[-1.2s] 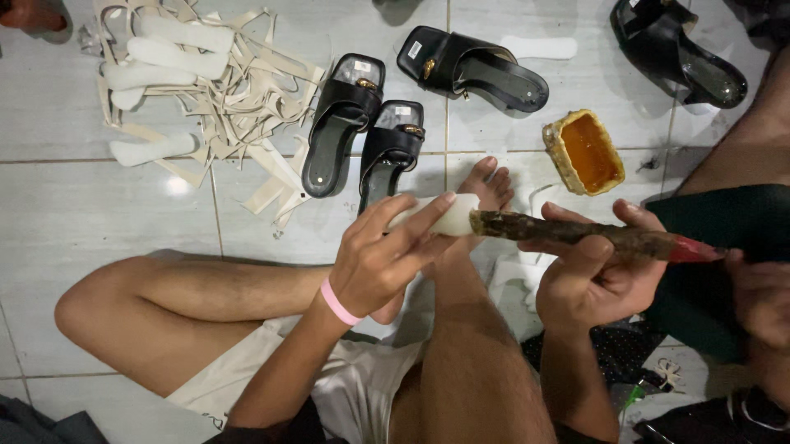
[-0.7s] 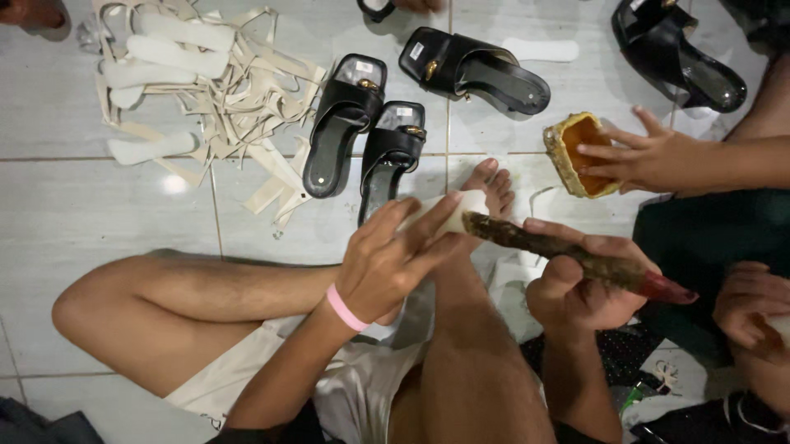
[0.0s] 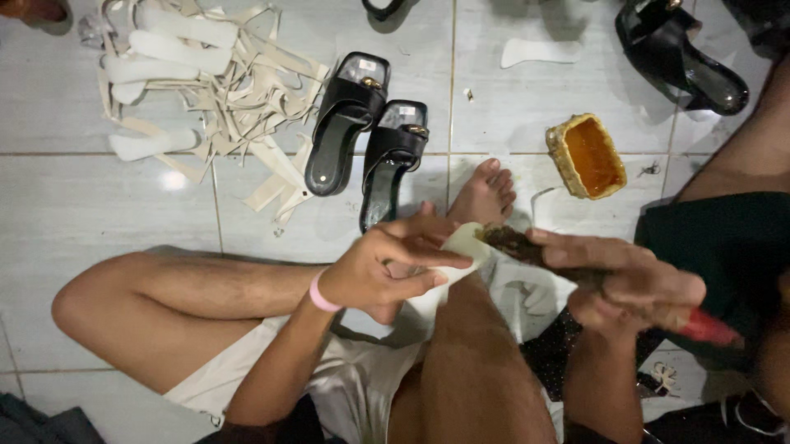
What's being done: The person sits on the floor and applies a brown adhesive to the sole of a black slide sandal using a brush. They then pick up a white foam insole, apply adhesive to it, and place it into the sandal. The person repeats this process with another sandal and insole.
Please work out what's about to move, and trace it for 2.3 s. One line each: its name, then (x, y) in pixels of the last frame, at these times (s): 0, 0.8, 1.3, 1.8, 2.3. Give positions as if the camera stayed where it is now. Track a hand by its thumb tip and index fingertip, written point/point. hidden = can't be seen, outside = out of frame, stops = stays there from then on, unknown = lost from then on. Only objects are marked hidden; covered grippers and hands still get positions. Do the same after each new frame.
white foam insole pads: (444, 261) (444, 295) (433, 297) (430, 288) (433, 275)
glue brush with red handle tip: (607, 286) (615, 270) (616, 258) (586, 304) (604, 316)
left hand: (436, 282)/(449, 269) (431, 299)/(462, 269) (418, 306)/(452, 279) (417, 292)/(445, 267) (411, 291)/(442, 279)
right hand: (589, 303)/(599, 276) (616, 289)/(608, 247) (609, 264)/(608, 234) (577, 311)/(576, 292) (580, 314)/(574, 295)

